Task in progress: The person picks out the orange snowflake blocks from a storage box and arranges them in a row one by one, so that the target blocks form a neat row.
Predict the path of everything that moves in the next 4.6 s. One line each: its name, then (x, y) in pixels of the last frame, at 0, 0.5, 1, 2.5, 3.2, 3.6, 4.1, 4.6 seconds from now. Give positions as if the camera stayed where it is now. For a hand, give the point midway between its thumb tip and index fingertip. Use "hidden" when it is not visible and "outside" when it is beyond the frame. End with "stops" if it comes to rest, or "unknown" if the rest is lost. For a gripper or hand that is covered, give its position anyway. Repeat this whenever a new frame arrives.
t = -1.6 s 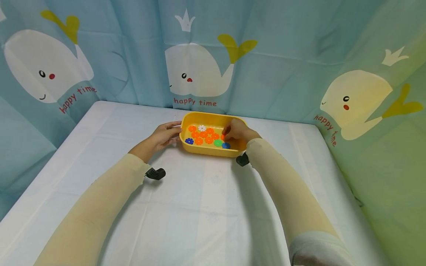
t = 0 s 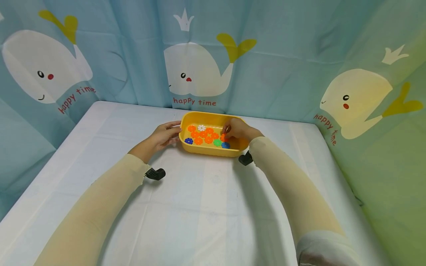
orange snowflake block: (224, 137) (224, 137) (227, 137) (235, 130) (240, 127) (243, 126) (246, 125) (251, 124)
right hand: (232, 136) (234, 136) (236, 135) (244, 128) (249, 125) (252, 124) (256, 123) (261, 122)

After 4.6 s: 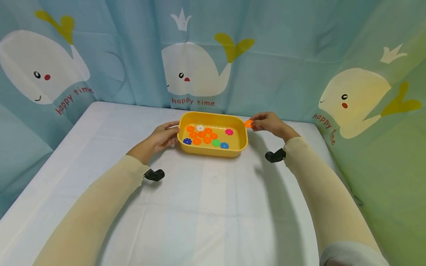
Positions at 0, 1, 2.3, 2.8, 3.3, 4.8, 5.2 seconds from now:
orange snowflake block: (250, 124) (255, 127) (253, 135) (254, 136) (253, 137) hidden hidden
right hand: (260, 122) (266, 126) (264, 134) (264, 134) (264, 135) (236, 125) (228, 129)

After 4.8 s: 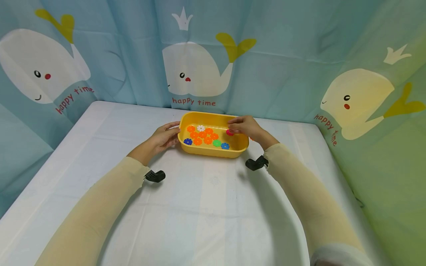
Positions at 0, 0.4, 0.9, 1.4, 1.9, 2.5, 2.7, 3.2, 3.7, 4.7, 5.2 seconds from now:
right hand: (237, 125) (229, 129) (226, 132) stops

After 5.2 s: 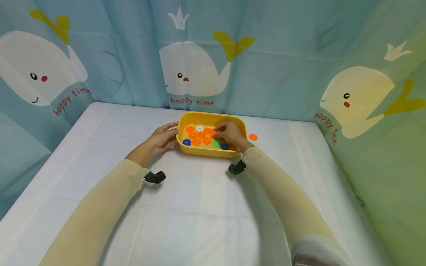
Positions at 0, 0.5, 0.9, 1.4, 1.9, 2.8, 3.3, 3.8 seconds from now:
orange snowflake block: (214, 134) (215, 134) (217, 134) (219, 135) (222, 134) (230, 131) (237, 129) (242, 128)
right hand: (222, 134) (223, 133) (227, 133) (229, 133) (231, 132) (240, 129) (245, 128) (252, 126)

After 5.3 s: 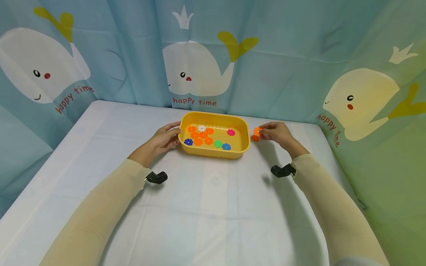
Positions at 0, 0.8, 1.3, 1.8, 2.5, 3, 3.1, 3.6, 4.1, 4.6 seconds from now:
orange snowflake block: (258, 131) (264, 136) (264, 138) stops
right hand: (268, 130) (275, 134) (275, 137) (274, 137) (274, 136) (263, 123) (259, 121) (235, 120) (222, 124) (220, 127)

